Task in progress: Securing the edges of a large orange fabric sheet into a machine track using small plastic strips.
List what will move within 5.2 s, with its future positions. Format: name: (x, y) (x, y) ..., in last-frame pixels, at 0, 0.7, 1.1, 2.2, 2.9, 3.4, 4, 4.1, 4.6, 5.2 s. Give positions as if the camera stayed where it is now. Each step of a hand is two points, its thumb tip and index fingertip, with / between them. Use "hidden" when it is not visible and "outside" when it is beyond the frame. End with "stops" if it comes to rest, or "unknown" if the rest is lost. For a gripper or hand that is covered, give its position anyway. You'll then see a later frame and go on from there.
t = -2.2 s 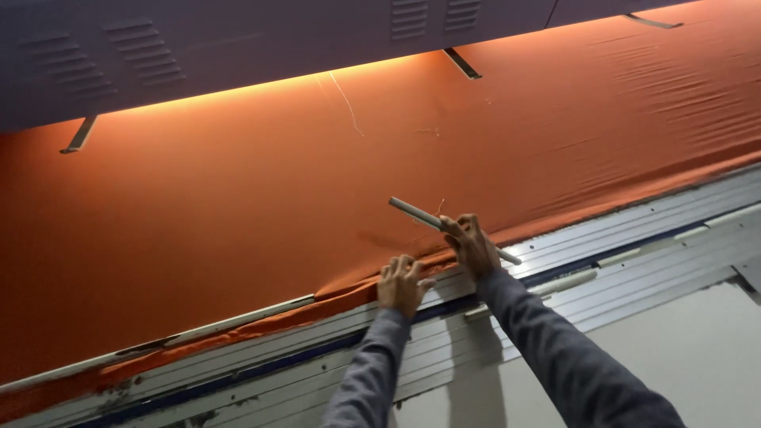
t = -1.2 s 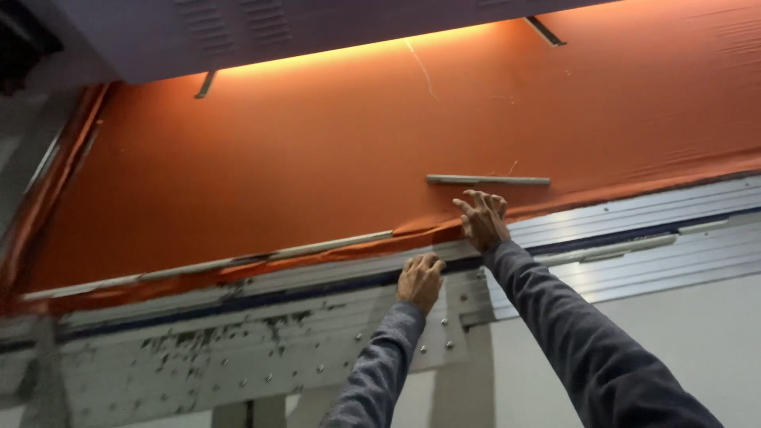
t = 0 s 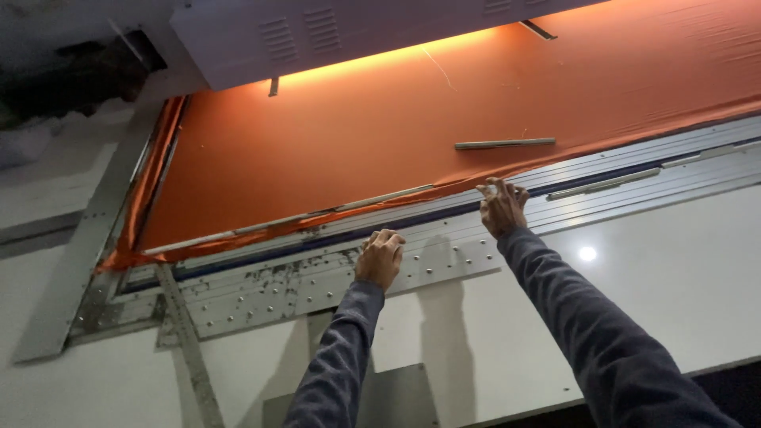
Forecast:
white plastic strip: (505, 143) (505, 143) (505, 143) (505, 143) (505, 143) (499, 146) (496, 149) (495, 149) stops
orange fabric sheet: (434, 113) (434, 113) (434, 113) (434, 113) (434, 113) (461, 113) (461, 116) (458, 114) (453, 119) (452, 117)
left hand: (401, 249)/(404, 244) (376, 276)/(379, 273) (424, 309)/(429, 304) (588, 248)/(579, 225) (513, 192)/(501, 173) (512, 175)/(510, 170) (517, 177)/(512, 171) (513, 176)/(512, 176) (510, 179)/(507, 182) (524, 190)/(523, 195)
right hand: (484, 203)/(478, 187) (466, 254)/(467, 236) (524, 303)/(527, 283) (655, 231)/(656, 215) (544, 167)/(532, 153) (510, 155)/(501, 149) (503, 155)/(500, 154) (504, 156)/(500, 154) (490, 146)/(490, 135) (484, 153)/(488, 134)

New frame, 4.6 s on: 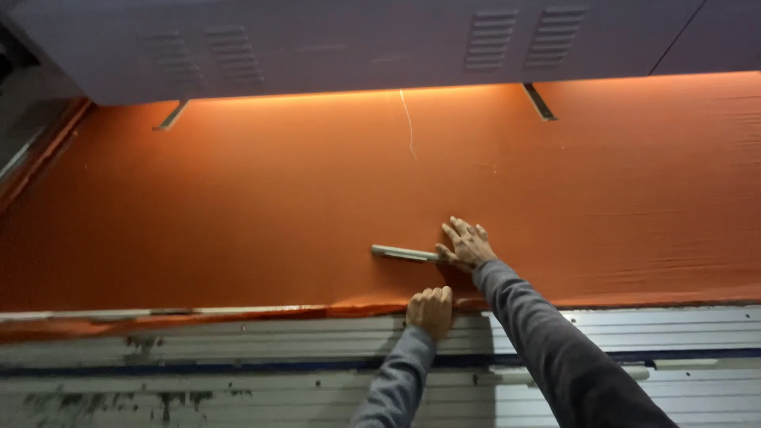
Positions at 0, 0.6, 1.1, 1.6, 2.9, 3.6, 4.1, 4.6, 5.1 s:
white plastic strip: (434, 257) (426, 273) (418, 299) (414, 306) (399, 309) (402, 308) stops
white plastic strip: (523, 376) (523, 376) (523, 376) (523, 376) (523, 376) (523, 376) (523, 376) (603, 376) (635, 313)
orange fabric sheet: (398, 196) (387, 203) (389, 202) (390, 196) (383, 202) (383, 202) (383, 202) (383, 202) (537, 198)
left hand: (451, 299)/(445, 301) (458, 329)/(458, 333) (462, 346)/(458, 338) (469, 341)/(458, 340) (392, 280)/(368, 255) (391, 274)/(367, 250) (387, 272)/(369, 251) (514, 308)/(500, 295) (556, 317)/(540, 303)
right hand: (436, 245)/(443, 226) (419, 261)/(436, 229) (407, 288)/(422, 248) (402, 293)/(416, 253) (398, 290)/(400, 257) (390, 285)/(399, 252) (431, 314)/(426, 287) (558, 388)/(556, 367) (619, 315)/(610, 307)

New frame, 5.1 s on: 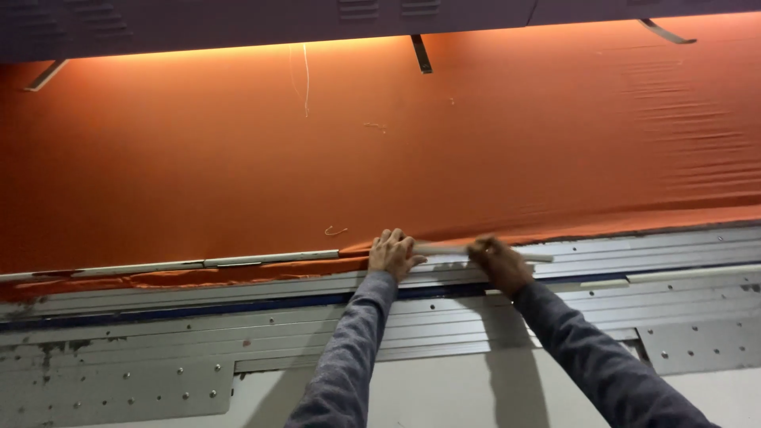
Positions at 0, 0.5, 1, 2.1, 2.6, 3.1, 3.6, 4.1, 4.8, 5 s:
white plastic strip: (478, 252) (435, 207) (431, 208) (402, 241) (401, 244) (401, 246) (397, 249) (397, 250) (404, 249) (404, 249)
orange fabric sheet: (380, 149) (360, 143) (357, 139) (361, 148) (367, 147) (359, 150) (379, 146) stops
left hand: (422, 260)/(411, 249) (430, 239)/(424, 238) (434, 238)/(431, 239) (445, 273)/(444, 275) (456, 275)/(448, 272) (452, 286)/(448, 286) (394, 226)/(365, 206) (391, 219)/(367, 200) (380, 219)/(369, 202) (375, 218)/(368, 202)
right hand: (475, 256)/(466, 248) (421, 219)/(416, 207) (428, 199)/(431, 178) (402, 235)/(416, 195) (401, 235)/(409, 198) (405, 233)/(408, 202) (410, 235)/(411, 202) (404, 231)/(411, 199) (410, 227)/(411, 206) (441, 256)/(438, 238)

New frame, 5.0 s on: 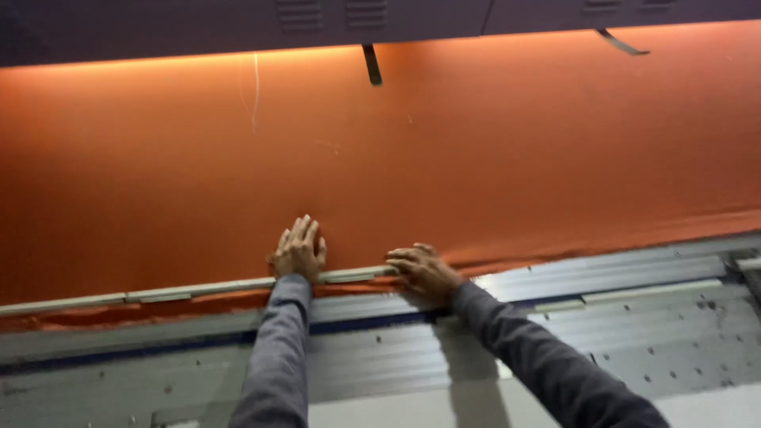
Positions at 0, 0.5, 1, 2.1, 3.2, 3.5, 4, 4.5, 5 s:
white plastic strip: (541, 308) (541, 308) (558, 295) (515, 211) (510, 255) (505, 258) (502, 261) (510, 258) (514, 258)
orange fabric sheet: (380, 160) (380, 160) (380, 160) (462, 146) (473, 152) (475, 152) (446, 157) (489, 144) (489, 144)
left hand: (323, 240)/(316, 222) (422, 247)/(407, 228) (476, 258)/(468, 246) (531, 249)/(513, 249) (526, 284)/(519, 285) (528, 284)/(522, 289) (528, 292)/(522, 295) (489, 231)/(450, 212) (488, 228)/(448, 209)
right hand: (387, 283)/(385, 262) (499, 327)/(489, 309) (544, 289)/(539, 290) (505, 193)/(507, 183) (483, 248)/(494, 205) (479, 247)/(490, 207) (482, 244)/(488, 209) stops

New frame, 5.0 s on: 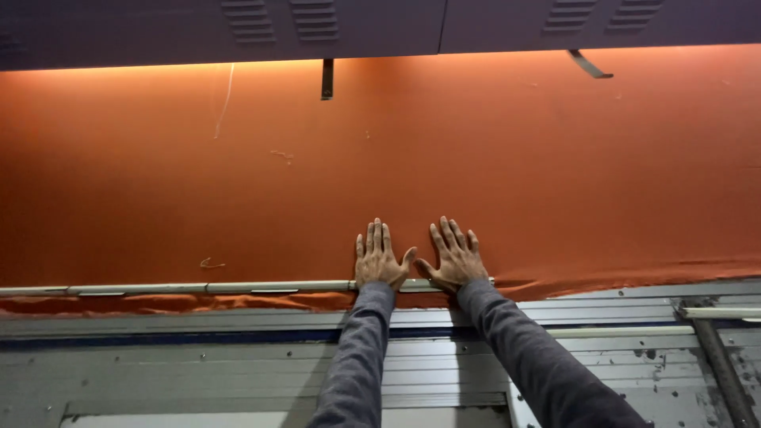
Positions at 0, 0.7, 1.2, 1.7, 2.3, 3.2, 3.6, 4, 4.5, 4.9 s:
white plastic strip: (622, 332) (622, 332) (622, 332) (622, 332) (622, 332) (622, 332) (612, 334) (625, 330) (654, 250) (572, 227)
orange fabric sheet: (380, 169) (380, 169) (380, 169) (380, 169) (380, 169) (380, 169) (380, 169) (380, 169) (626, 168) (578, 163)
left hand: (418, 250)/(386, 226) (415, 250)/(384, 225) (417, 251)/(385, 229) (417, 248)/(385, 225) (378, 241)/(354, 221) (427, 251)/(404, 234) (504, 266)/(484, 255) (524, 271)/(518, 261) (590, 292)/(583, 274) (598, 284)/(582, 277)
right hand: (417, 261)/(431, 226) (418, 261)/(430, 227) (416, 262)/(430, 227) (416, 258)/(431, 225) (417, 255)/(430, 226) (569, 337)/(566, 325) (575, 331)/(576, 330) (595, 335)/(582, 319) (615, 241)/(606, 217) (541, 226)/(533, 222)

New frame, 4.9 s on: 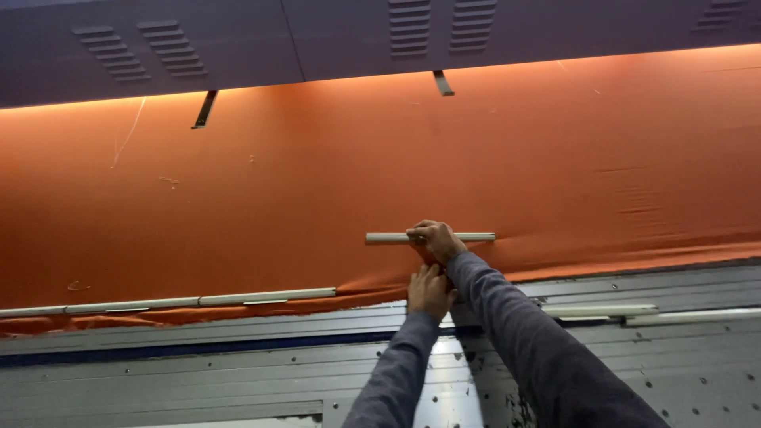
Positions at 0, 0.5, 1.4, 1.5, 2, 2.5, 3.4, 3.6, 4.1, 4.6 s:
white plastic strip: (430, 238) (428, 240) (413, 268) (413, 274) (408, 287) stops
orange fabric sheet: (380, 178) (387, 176) (371, 186) (371, 189) (365, 186) (357, 187) (367, 183) stops
left hand: (458, 291)/(447, 285) (463, 269)/(453, 270) (465, 312)/(458, 315) (467, 316)/(457, 316) (468, 320)/(452, 320) (467, 330)/(460, 331) (410, 263)/(382, 239) (410, 262)/(383, 238) (408, 257)/(383, 234) (367, 257)/(346, 237)
right hand: (410, 238)/(404, 234) (429, 228)/(431, 212) (404, 259)/(419, 220) (404, 266)/(417, 226) (399, 275)/(411, 235) (403, 274)/(411, 239) (412, 267)/(421, 236) (414, 267)/(422, 236) (403, 262)/(423, 233) (407, 257)/(421, 232)

